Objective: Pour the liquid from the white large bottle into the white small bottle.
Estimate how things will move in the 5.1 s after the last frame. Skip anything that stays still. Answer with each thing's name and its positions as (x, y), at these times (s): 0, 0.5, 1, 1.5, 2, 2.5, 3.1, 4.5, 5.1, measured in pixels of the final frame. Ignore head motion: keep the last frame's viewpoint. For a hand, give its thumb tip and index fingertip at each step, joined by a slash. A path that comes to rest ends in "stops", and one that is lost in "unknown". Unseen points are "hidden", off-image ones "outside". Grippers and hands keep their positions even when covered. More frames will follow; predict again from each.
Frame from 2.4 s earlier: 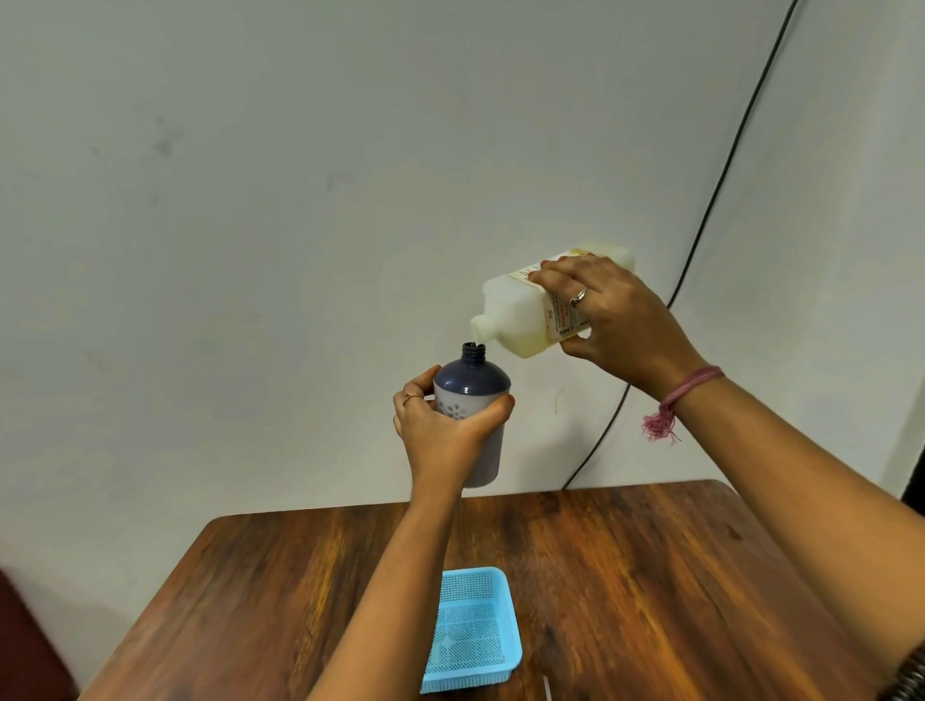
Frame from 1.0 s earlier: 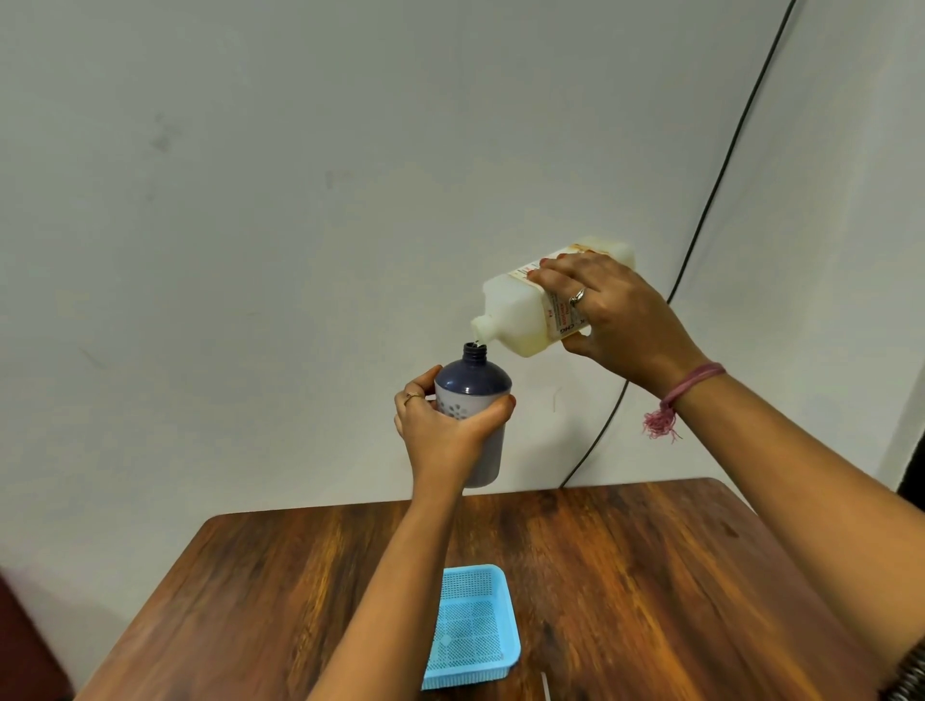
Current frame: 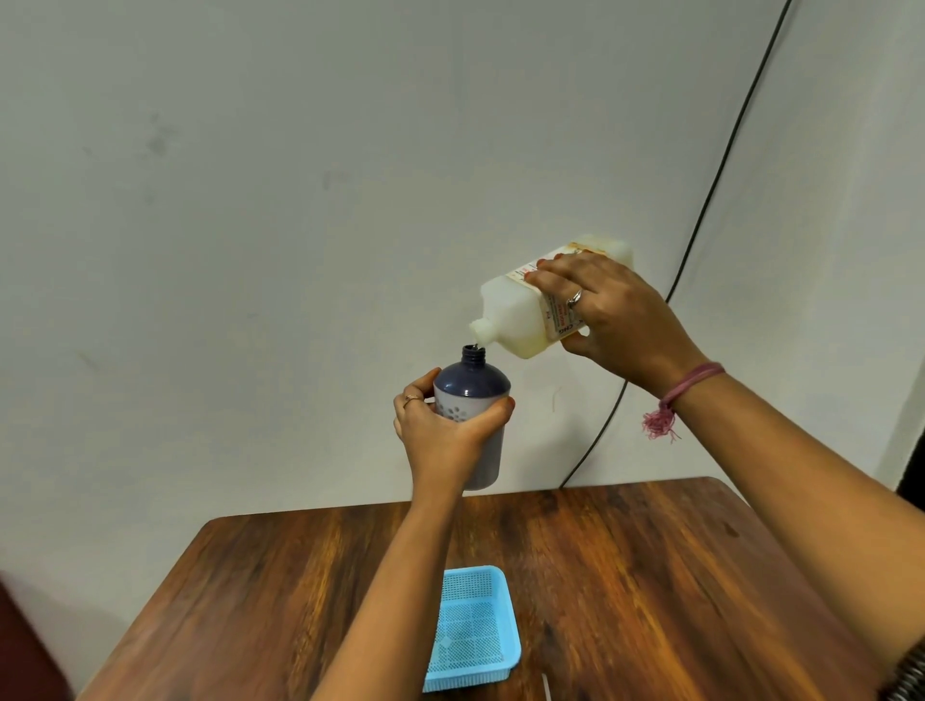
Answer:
small white bottle with navy top: (471, 416) (473, 415) (477, 415) (480, 415) (481, 416) (480, 419) (478, 418) (375, 471) (354, 612)
large translucent white bottle: (549, 298) (551, 296) (553, 295) (556, 295) (556, 294) (555, 292) (551, 292) (467, 397) (462, 553)
left hand: (509, 406)/(440, 370) (517, 405)/(444, 370) (517, 406)/(446, 370) (520, 405)/(449, 369) (521, 407)/(450, 371) (522, 410)/(450, 373) (518, 408)/(447, 373) (408, 472)/(350, 425) (374, 635)/(343, 566)
right hand: (567, 335)/(540, 271) (569, 332)/(541, 269) (571, 330)/(541, 270) (574, 330)/(544, 270) (574, 330)/(544, 271) (572, 326)/(542, 269) (572, 324)/(539, 269) (456, 434)/(483, 377) (438, 578)/(496, 531)

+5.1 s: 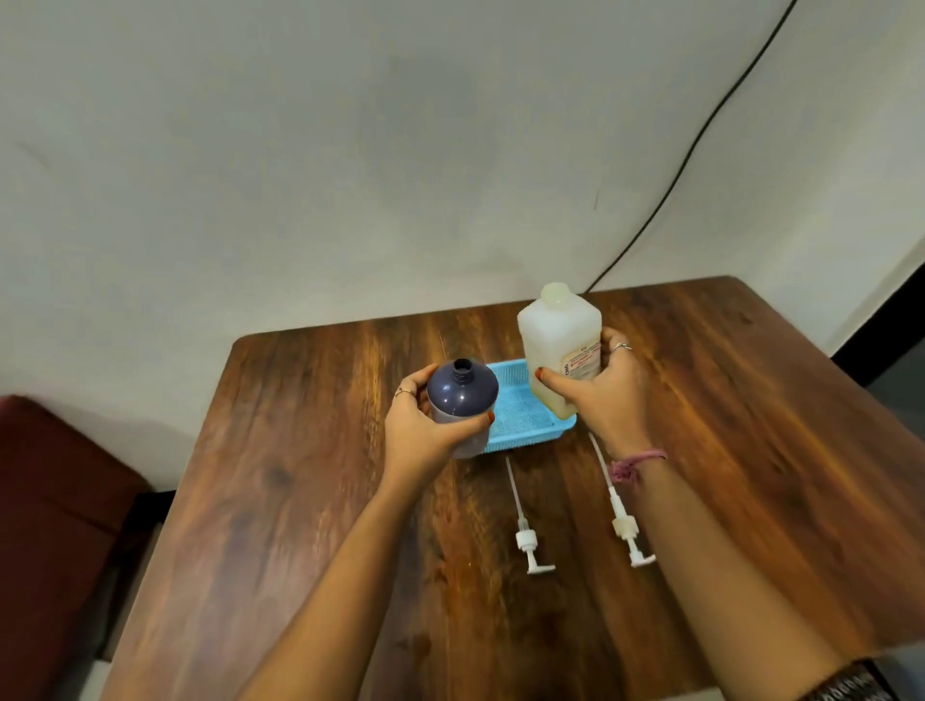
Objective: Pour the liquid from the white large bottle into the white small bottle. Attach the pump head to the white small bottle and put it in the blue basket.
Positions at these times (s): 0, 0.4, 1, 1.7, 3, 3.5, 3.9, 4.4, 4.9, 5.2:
small white bottle with navy top: (462, 405) (457, 493) (465, 525) (466, 531) (497, 334) (531, 290) (572, 276) (591, 276) (591, 284) (589, 285)
large translucent white bottle: (561, 350) (578, 463) (587, 500) stops
small white pump head with tube: (525, 532) (525, 532) (525, 532) (511, 543) (630, 115) (643, 110) (635, 157) (649, 180) stops
left hand: (488, 421)/(440, 368) (480, 523)/(438, 468) (492, 561)/(449, 502) (495, 561)/(454, 513) (530, 348)/(481, 312) (570, 305)/(505, 266) (619, 282)/(540, 245) (652, 275)/(554, 248) (653, 290)/(553, 260) (651, 287)/(549, 258)
right hand: (539, 372)/(588, 330) (555, 483)/(604, 453) (579, 544)/(623, 533) (522, 596)/(504, 559) (632, 105)/(615, 87) (637, 103)/(613, 93) (608, 179)/(585, 149) (607, 207)/(596, 184) (624, 193)/(603, 163) (620, 204)/(599, 172)

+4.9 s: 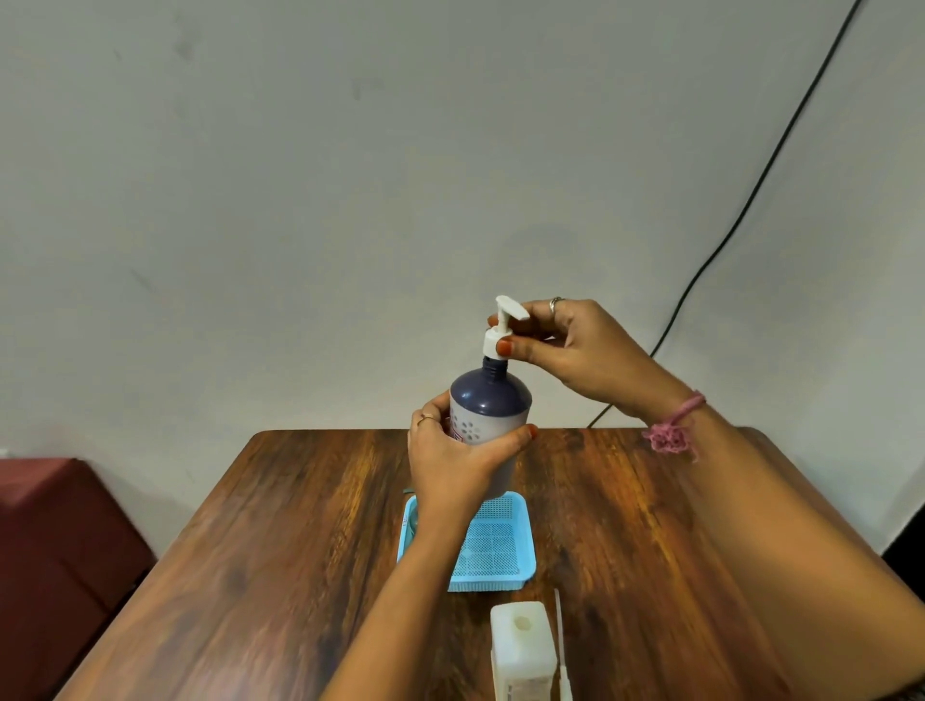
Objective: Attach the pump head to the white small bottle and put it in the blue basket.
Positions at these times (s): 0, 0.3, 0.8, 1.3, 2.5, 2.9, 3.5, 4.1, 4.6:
small white bottle with navy top: (488, 419) (486, 419) (488, 418) (487, 421) (480, 434) (483, 435) (484, 438) (484, 438) (484, 449)
small white pump head with tube: (500, 335) (497, 341) (495, 347) (494, 351) (482, 362) (488, 367) (488, 374) (491, 378) (488, 394)
left hand: (535, 433)/(466, 392) (532, 430)/(462, 389) (532, 429)/(462, 388) (532, 434)/(462, 393) (525, 448)/(454, 406) (526, 454)/(454, 409) (528, 453)/(457, 412) (526, 444)/(451, 420) (499, 457)/(453, 435)
right hand: (501, 345)/(491, 317) (497, 354)/(487, 324) (492, 360)/(490, 331) (491, 373)/(488, 341) (471, 395)/(483, 341) (482, 393)/(482, 343) (476, 403)/(468, 370) (467, 405)/(477, 368) (453, 469)/(497, 404)

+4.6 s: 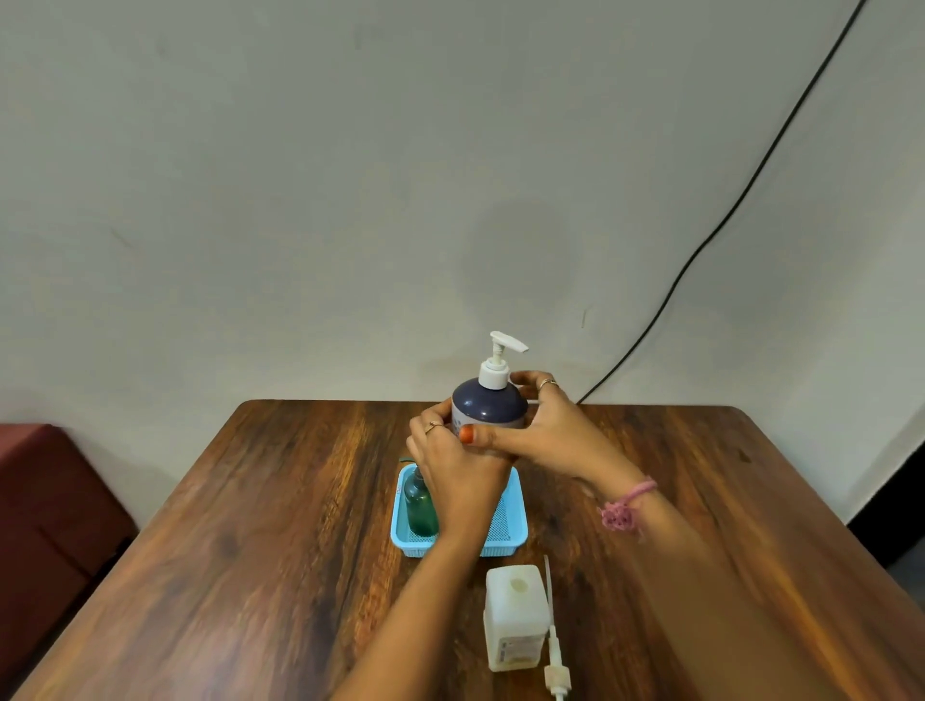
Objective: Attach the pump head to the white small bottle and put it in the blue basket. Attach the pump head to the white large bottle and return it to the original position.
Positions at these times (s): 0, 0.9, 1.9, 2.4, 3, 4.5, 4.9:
small white bottle with navy top: (488, 419) (496, 473) (495, 507) stops
large translucent white bottle: (516, 616) (516, 616) (516, 616) (516, 618) (508, 610) (477, 470) (491, 433)
small white pump head with tube: (496, 364) (497, 437) (491, 470) (491, 470) (491, 470) hidden hidden
large white pump head with cream collar and long tube: (555, 659) (555, 659) (555, 659) (555, 659) (560, 670) (527, 290) (508, 321)
left hand: (504, 426)/(459, 404) (470, 540)/(456, 521) (485, 560)/(457, 534) (530, 653)/(485, 555) (523, 645)/(493, 578) (496, 470)/(449, 418) (515, 435)/(464, 381)
right hand: (464, 435)/(504, 375) (491, 487)/(500, 437) (526, 510)/(521, 480) (576, 668)/(542, 652) outside/(543, 691) (522, 291)/(513, 263) (504, 340)/(490, 309)

